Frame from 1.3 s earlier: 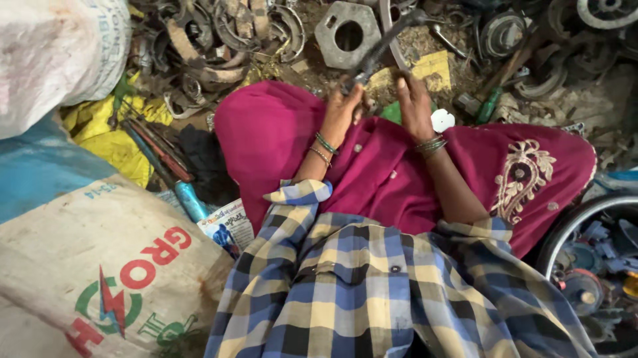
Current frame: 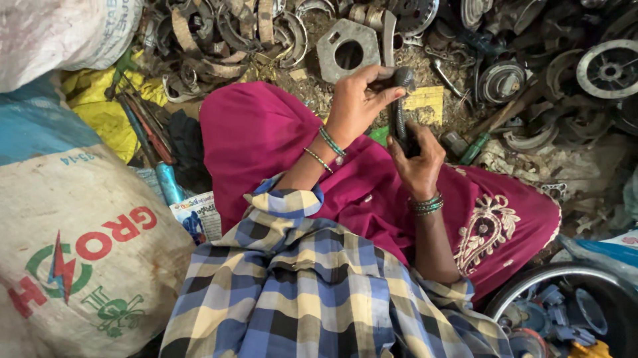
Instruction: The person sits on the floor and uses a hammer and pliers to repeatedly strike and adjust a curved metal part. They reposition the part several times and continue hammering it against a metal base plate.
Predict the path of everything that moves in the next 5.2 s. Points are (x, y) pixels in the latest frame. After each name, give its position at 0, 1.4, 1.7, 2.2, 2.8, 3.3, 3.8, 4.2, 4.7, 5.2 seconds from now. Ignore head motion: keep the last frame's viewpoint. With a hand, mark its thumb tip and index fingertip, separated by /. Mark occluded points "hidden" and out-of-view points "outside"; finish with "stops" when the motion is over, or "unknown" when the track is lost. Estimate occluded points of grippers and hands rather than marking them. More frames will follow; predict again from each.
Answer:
dark curved metal part: (400, 114) (402, 110) (405, 112) (409, 111) (411, 116) (408, 131) (413, 133) (421, 131) (408, 115) (396, 104)
left hand: (402, 90)/(395, 72) (404, 94)/(400, 91) (404, 95)/(400, 93) (407, 102)/(407, 99) (404, 117)/(402, 109) (411, 122)/(404, 119) (418, 122)/(409, 120) (412, 132)/(405, 138) (401, 125)/(398, 113) (381, 95)/(380, 103)
right hand: (390, 138)/(408, 121) (408, 125)/(400, 124) (415, 127)/(403, 138) (416, 130)/(409, 137) (401, 130)/(404, 124) (416, 127)/(418, 129) (429, 125)/(422, 124) (445, 123)/(434, 127) (427, 121)/(409, 120) (386, 128)/(383, 124)

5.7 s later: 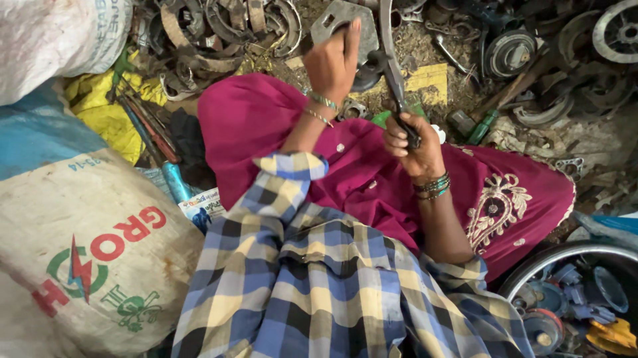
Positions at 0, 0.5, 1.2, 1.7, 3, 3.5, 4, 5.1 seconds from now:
dark curved metal part: (394, 92) (380, 100) (396, 93) (393, 97) (383, 109) (362, 132) (394, 108) (346, 48)
long curved metal striking bar: (387, 42) (387, 42) (387, 42) (387, 42) (387, 42) (387, 42) (387, 42) (373, 49)
left hand: (359, 24)/(354, 48) outside/(365, 1) (397, 75)/(395, 22) (399, 62)/(404, 41) (379, 47)/(368, 74) (360, 60)/(354, 75) (374, 81)/(365, 66) (335, 75)/(328, 64)
right hand: (405, 116)/(392, 112) (376, 135)/(375, 135) (383, 129)/(385, 131) (385, 137)/(385, 134) (380, 125)/(378, 132) (366, 133)/(365, 149) (397, 114)/(384, 119) (392, 119)/(416, 101)

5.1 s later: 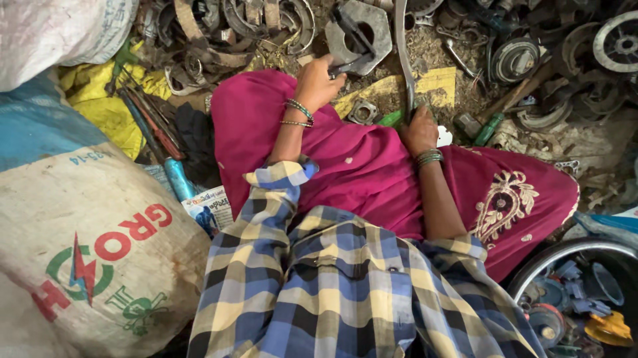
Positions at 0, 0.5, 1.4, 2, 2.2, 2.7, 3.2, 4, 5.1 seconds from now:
dark curved metal part: (359, 48) (352, 50) (353, 56) (358, 57) (359, 54) (358, 58) (354, 58) stops
long curved metal striking bar: (402, 48) (398, 50) (527, 42) (521, 39) (390, 40) (410, 55) (496, 25) (436, 21) (416, 35)
left hand: (347, 74)/(339, 63) (358, 61)/(351, 54) (358, 72)/(349, 65) (362, 77)/(353, 69) (362, 79)/(352, 70) (363, 76)/(354, 67) (359, 73)/(349, 65) (361, 78)/(352, 68) (348, 61)/(341, 61)
right hand: (397, 120)/(420, 103) (396, 108)/(404, 109) (448, 83)/(464, 73) (451, 69)/(466, 60) (396, 89)/(408, 85) (410, 80)/(424, 69) (434, 61)/(455, 41) (420, 64)/(434, 59) (398, 92)/(410, 89)

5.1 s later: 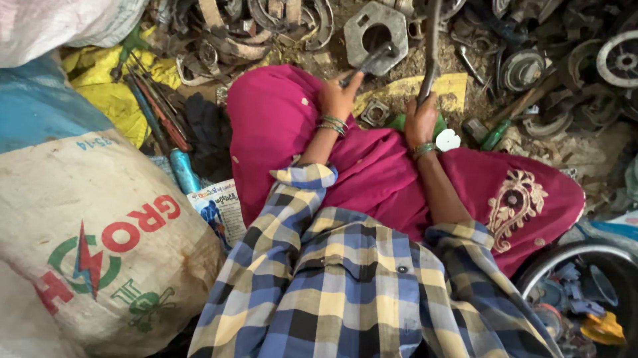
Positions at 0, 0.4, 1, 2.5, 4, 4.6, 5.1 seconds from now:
dark curved metal part: (369, 62) (385, 57) (400, 79) (404, 79) hidden hidden hidden
long curved metal striking bar: (433, 40) (419, 52) (423, 60) stops
left hand: (365, 61)/(357, 61) (366, 61)/(368, 68) (378, 77)/(379, 87) (376, 94)/(368, 79) (386, 98)/(377, 95) (371, 98)/(367, 91) (370, 103)/(366, 96)
right hand: (409, 95)/(420, 93) (411, 93)/(426, 86) (426, 88)/(433, 69) (600, 108)/(622, 92) outside (578, 111)/(594, 99) (496, 77)/(526, 47)

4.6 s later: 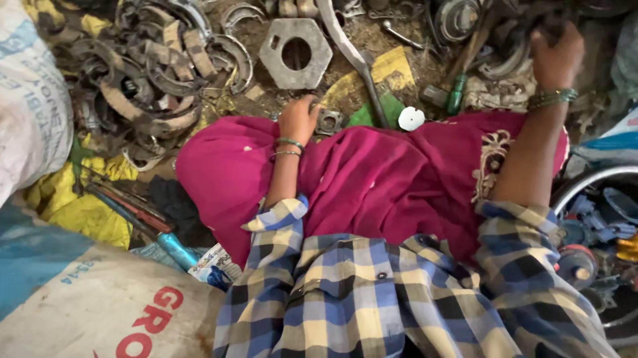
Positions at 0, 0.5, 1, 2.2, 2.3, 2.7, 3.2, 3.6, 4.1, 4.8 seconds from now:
teal and black curved metal handle: hidden hidden hidden (363, 99) (363, 97) (364, 96) (358, 105) (355, 110) (346, 104) (309, 77)
left hand: (321, 105)/(315, 98) (323, 109)/(317, 103) (326, 110)/(320, 101) (338, 107)/(340, 96) (340, 110)/(342, 95) (337, 111)/(337, 96) (338, 115)/(333, 107) (349, 106)/(339, 107) (309, 88)/(322, 91) (302, 80)/(298, 71)
right hand: (532, 34)/(544, 16) (433, 36)/outside unknown

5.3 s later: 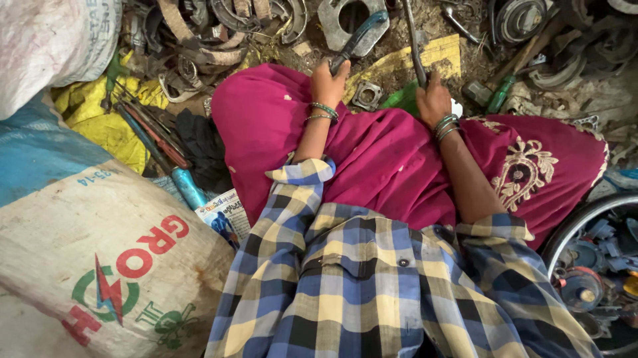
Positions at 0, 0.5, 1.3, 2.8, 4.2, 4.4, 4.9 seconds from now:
long curved metal striking bar: (412, 32) (422, 28) (394, 23) (387, 19) (428, 13) (362, 23) (355, 28)
teal and black curved metal handle: (357, 38) (353, 40) (368, 45) (371, 44) (367, 30) stops
left hand: (352, 50)/(341, 56) (339, 43)/(326, 56) (350, 64)/(337, 73) (363, 68)/(345, 74) (371, 64)/(352, 71) (371, 60)/(352, 69) (370, 55)/(358, 65)
right hand: (411, 79)/(427, 67) (410, 78)/(419, 74) (401, 80)/(415, 72) (393, 80)/(409, 66) (402, 71)/(412, 66) (386, 84)/(399, 78) (386, 82)/(399, 77)

